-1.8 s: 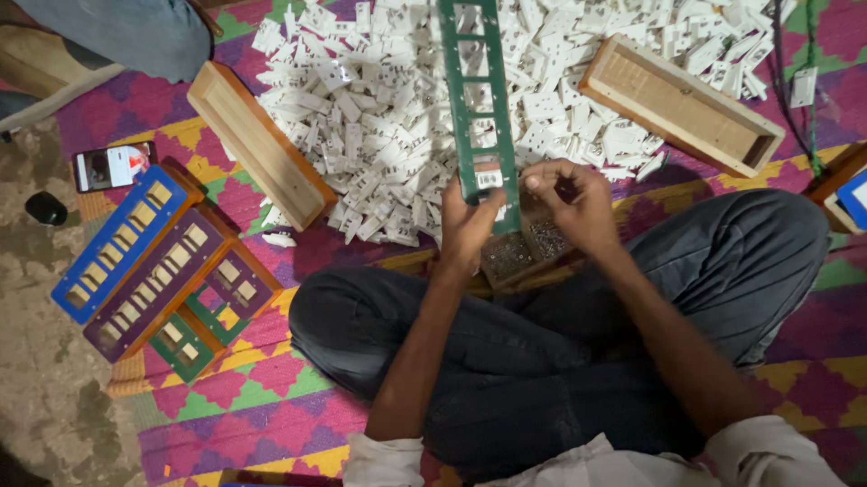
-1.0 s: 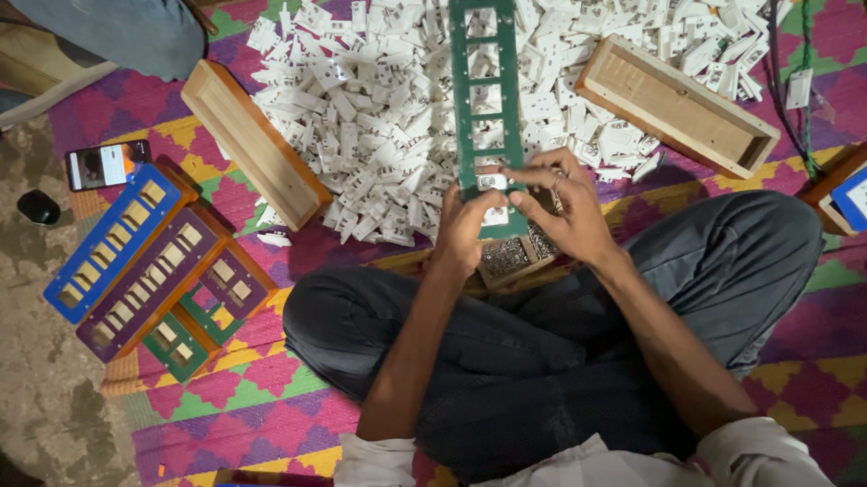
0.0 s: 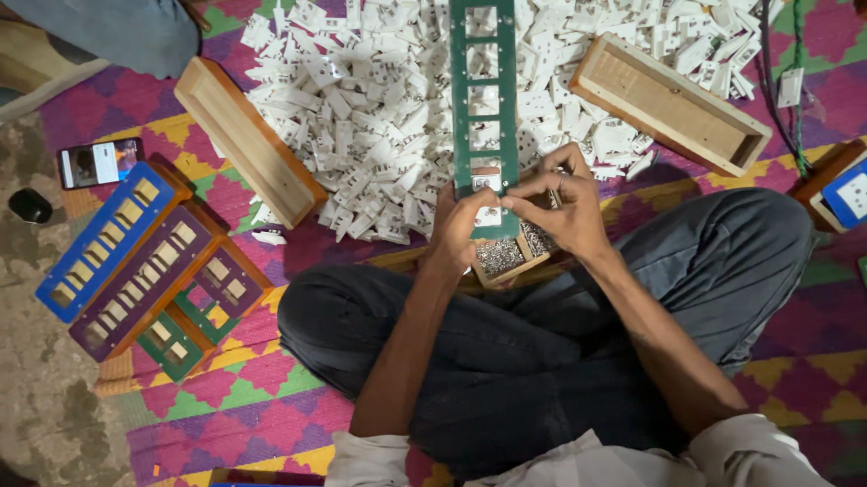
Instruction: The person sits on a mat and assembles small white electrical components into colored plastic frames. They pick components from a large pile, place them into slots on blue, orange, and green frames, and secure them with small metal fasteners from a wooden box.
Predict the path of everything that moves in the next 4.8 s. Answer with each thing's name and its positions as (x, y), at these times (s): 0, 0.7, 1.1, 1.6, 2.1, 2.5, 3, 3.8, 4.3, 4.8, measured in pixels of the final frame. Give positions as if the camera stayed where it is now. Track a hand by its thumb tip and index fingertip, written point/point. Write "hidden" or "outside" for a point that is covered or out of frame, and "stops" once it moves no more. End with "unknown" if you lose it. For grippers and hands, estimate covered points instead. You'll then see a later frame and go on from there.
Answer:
green slotted plastic frame: (484, 118) (456, 107) (503, 112) (498, 115) (498, 116) (523, 123) (546, 125) (536, 123) stops
white switch module: hidden hidden (566, 151) (496, 166) (496, 166) (512, 174) (525, 178) stops
left hand: (493, 196)/(495, 174) (489, 183)/(477, 157) (520, 201)/(493, 159) (512, 198)/(499, 165) (512, 201)/(498, 173) (523, 209)/(515, 178) (530, 212)/(516, 165) (530, 214)/(517, 170) stops
right hand: (507, 204)/(516, 181) (610, 178)/(610, 165) (586, 169)/(584, 158) (539, 214)/(540, 202) (542, 225)/(537, 215) (541, 183)/(532, 171) (559, 163)/(522, 172) (556, 161)/(530, 165) stops

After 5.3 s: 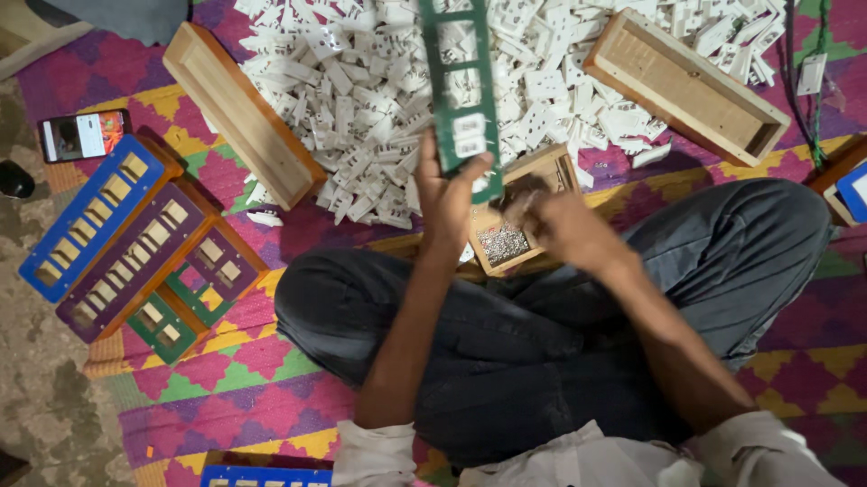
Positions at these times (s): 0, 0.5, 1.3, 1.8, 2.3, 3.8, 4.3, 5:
green slotted plastic frame: (461, 68) (472, 91) (500, 101) (503, 99) (454, 89) (512, 123) (528, 128) (515, 118)
white switch module: (469, 127) (481, 140) (498, 150) (500, 150) (466, 138) hidden hidden hidden
left hand: (491, 159)/(465, 121) (497, 173)/(461, 130) (513, 187)/(498, 146) (510, 187)/(495, 144) (481, 155)/(460, 127) (525, 173)/(514, 141) (535, 179)/(524, 143) (520, 168)/(510, 133)
right hand: (530, 219)/(519, 209) (515, 219)/(514, 212) (528, 172)/(542, 163) (521, 179)/(531, 152) (551, 104)/(540, 79) (550, 200)/(551, 194) (553, 163)/(544, 155) (550, 163)/(535, 162)

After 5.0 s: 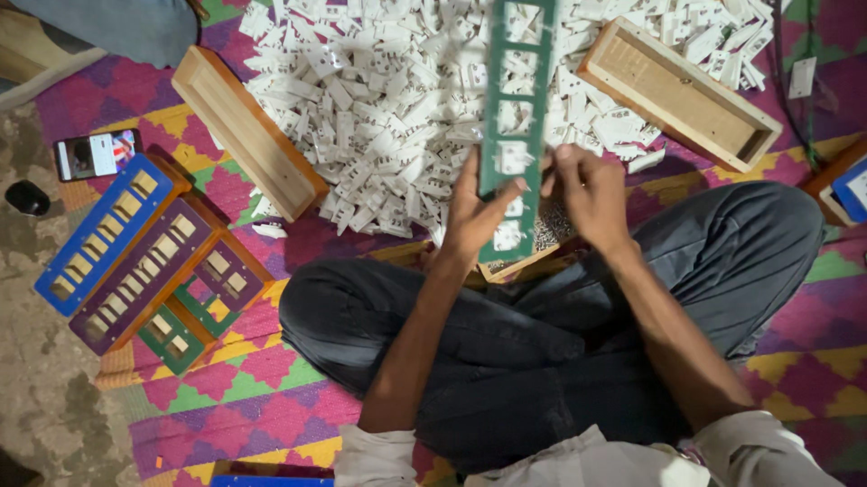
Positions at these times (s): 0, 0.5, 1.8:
green slotted plastic frame: (515, 133) (466, 129) (461, 131)
white square socket module: (512, 157) (473, 148) (469, 154)
left hand: (522, 181)/(511, 148) (488, 169)/(469, 141) (485, 176)/(461, 144)
right hand: (551, 176)/(537, 175) (520, 247)/(510, 237) (514, 259)/(510, 244)

